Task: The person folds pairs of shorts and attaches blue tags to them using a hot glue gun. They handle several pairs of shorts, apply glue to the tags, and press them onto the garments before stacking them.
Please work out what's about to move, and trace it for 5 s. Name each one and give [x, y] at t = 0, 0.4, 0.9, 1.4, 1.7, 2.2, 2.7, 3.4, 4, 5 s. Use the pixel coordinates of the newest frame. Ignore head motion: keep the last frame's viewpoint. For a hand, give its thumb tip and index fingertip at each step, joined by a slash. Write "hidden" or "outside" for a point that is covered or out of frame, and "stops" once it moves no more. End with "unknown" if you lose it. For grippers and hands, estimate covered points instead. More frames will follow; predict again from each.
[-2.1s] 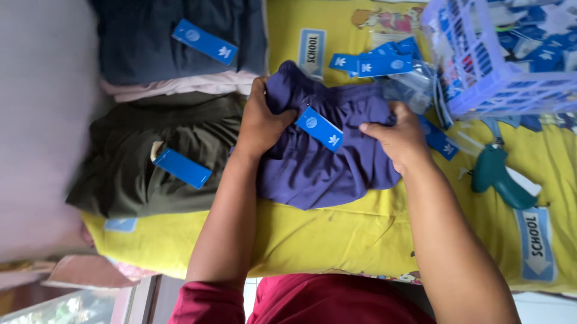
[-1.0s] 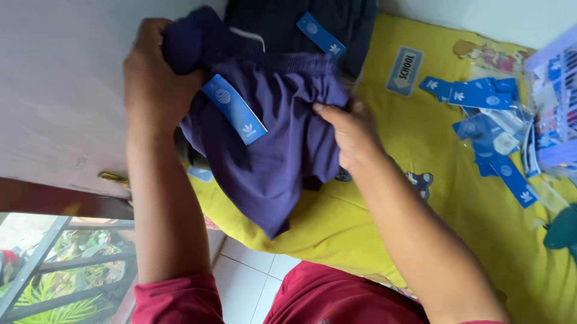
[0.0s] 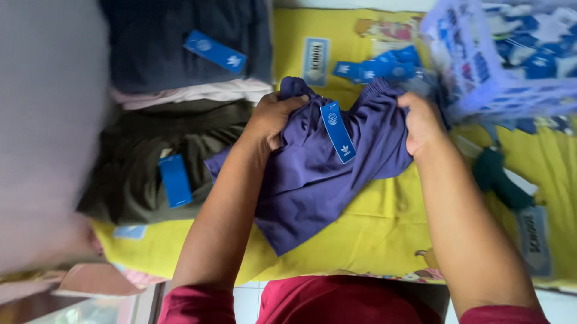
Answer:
purple shorts with blue tag: [325, 162] [336, 159] [357, 88] [365, 110] [353, 148] [352, 157] [355, 166] [352, 154] stops
left hand: [315, 98]/[307, 93] [327, 88]/[311, 84] [329, 27]/[325, 8] [314, 146]/[321, 105] [300, 216]/[311, 179] [298, 234]/[309, 220] [333, 107]/[330, 81] [303, 133]/[282, 140] [262, 152]/[255, 149] [275, 210]/[296, 200]
right hand: [388, 100]/[393, 94] [382, 111]/[389, 102] [439, 20]/[448, 13] [419, 155]/[424, 111] [399, 206]/[397, 190] [380, 200]/[383, 174] [404, 101]/[385, 94] [406, 131]/[414, 122] [397, 190]/[405, 177] [432, 229]/[396, 205]

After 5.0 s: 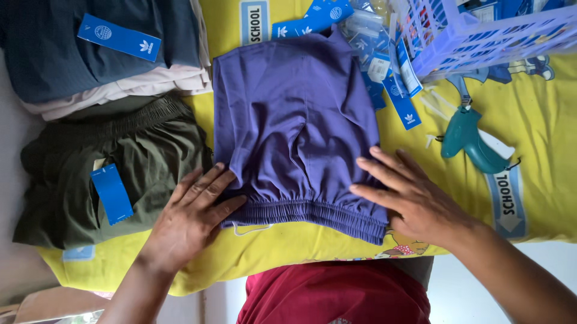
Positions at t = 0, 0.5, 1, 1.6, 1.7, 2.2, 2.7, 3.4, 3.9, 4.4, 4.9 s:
purple shorts with blue tag: [298, 140] [298, 152] [294, 124] [280, 110] [284, 113] [286, 120] [288, 100] [289, 104] [296, 106] [295, 105] [290, 107]
left hand: [224, 211]/[244, 198] [215, 216]/[222, 207] [221, 90]/[214, 95] [244, 142]/[250, 117] [265, 150]/[261, 112] [238, 96]/[230, 68] [226, 58]/[211, 39] [296, 138]/[286, 97] [243, 102]/[217, 70] [249, 90]/[228, 83] [229, 96]/[246, 79]
right hand: [396, 206]/[352, 188] [407, 182]/[371, 184] [358, 78]/[355, 89] [290, 160]/[292, 120] [291, 136]/[302, 133] [325, 83]/[326, 63] [338, 22]/[343, 24] [286, 121]/[294, 75] [346, 92]/[372, 47] [345, 90]/[358, 74] [333, 82]/[346, 50]

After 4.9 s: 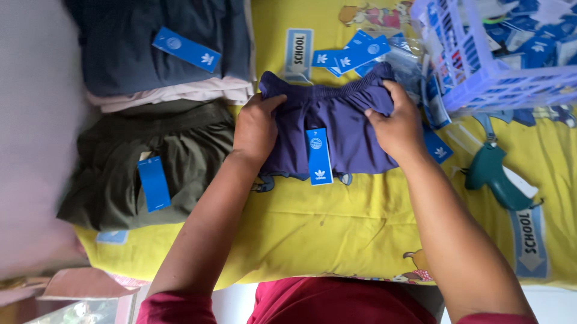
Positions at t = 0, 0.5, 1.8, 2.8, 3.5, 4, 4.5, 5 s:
purple shorts with blue tag: [326, 126] [235, 149] [156, 166] [157, 163] [159, 164] hidden hidden hidden
left hand: [268, 111]/[287, 97] [160, 131]/[177, 108] [116, 152]/[111, 127] [172, 189]/[142, 136] [298, 199]/[295, 153] [446, 220]/[478, 157] outside outside
right hand: [367, 108]/[382, 81] [295, 120]/[293, 94] [211, 140]/[210, 113] [170, 189]/[178, 131] [340, 192]/[348, 161] [533, 199]/outside [575, 217]/outside outside

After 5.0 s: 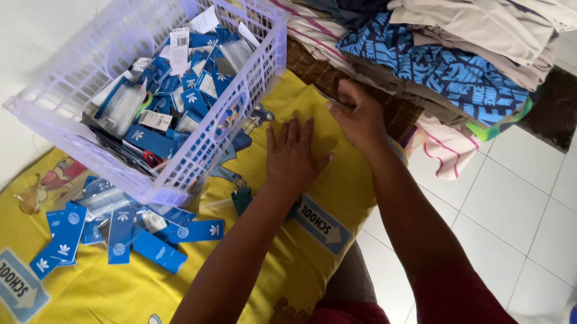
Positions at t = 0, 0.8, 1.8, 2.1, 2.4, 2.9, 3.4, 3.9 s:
stack of shorts with dark purple top pair: [347, 7] [347, 7] outside outside outside outside outside [357, 68]
left hand: [331, 158]/[310, 118] [357, 86]/[334, 47] outside outside outside outside/[339, 9] outside [309, 84]/[327, 83]
right hand: [329, 106]/[341, 83] outside outside outside outside/[397, 6] outside [425, 9]/outside [455, 50]/[424, 25]

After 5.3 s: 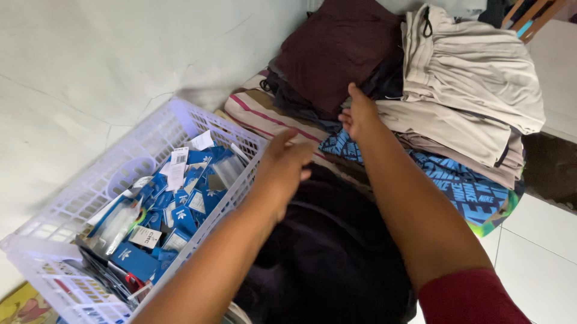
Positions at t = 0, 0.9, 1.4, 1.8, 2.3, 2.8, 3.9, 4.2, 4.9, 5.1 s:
bundle of navy and gray shorts: [334, 95] [358, 71] [363, 74] [372, 98] [394, 149] [487, 243] outside hidden hidden hidden
maroon shorts: [335, 52] [342, 51] [329, 55] [306, 72] [304, 99] [317, 132] [300, 287] [293, 292] [280, 295] [275, 312]
left hand: [313, 145]/[294, 132] [315, 65]/[307, 94] [312, 80]/[284, 88] [302, 86]/[264, 79] [307, 124]/[267, 110] [314, 157]/[270, 139] outside/[250, 298] outside/[237, 297] outside [205, 320]/[170, 298]
right hand: [351, 84]/[355, 100] [347, 84]/[353, 90] [333, 89]/[342, 99] [401, 86]/[344, 105] [370, 115]/[363, 119] [390, 153]/[384, 151] [391, 309]/[394, 270] outside [304, 255]/[317, 199] [307, 267]/[321, 208]

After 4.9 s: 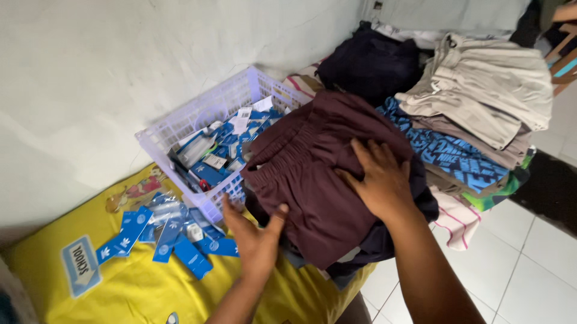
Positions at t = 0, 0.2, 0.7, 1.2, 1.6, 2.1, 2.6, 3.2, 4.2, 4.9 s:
maroon shorts: [325, 176] [324, 176] [323, 178] [322, 184] [318, 184] [269, 218] [293, 219] [188, 311] outside [149, 317]
left hand: [281, 208]/[224, 195] [275, 185]/[251, 176] [259, 187]/[255, 181] [260, 194]/[260, 175] [252, 199]/[253, 183] [184, 279]/[189, 260] [244, 277]/[248, 248] outside outside outside
right hand: [340, 171]/[354, 139] [342, 172]/[357, 138] [336, 188]/[344, 149] [334, 195]/[343, 154] [337, 183]/[349, 151] [320, 184]/[341, 149] [338, 193]/[349, 186] [242, 255]/[245, 243] [204, 243]/[196, 243] outside/[116, 303]

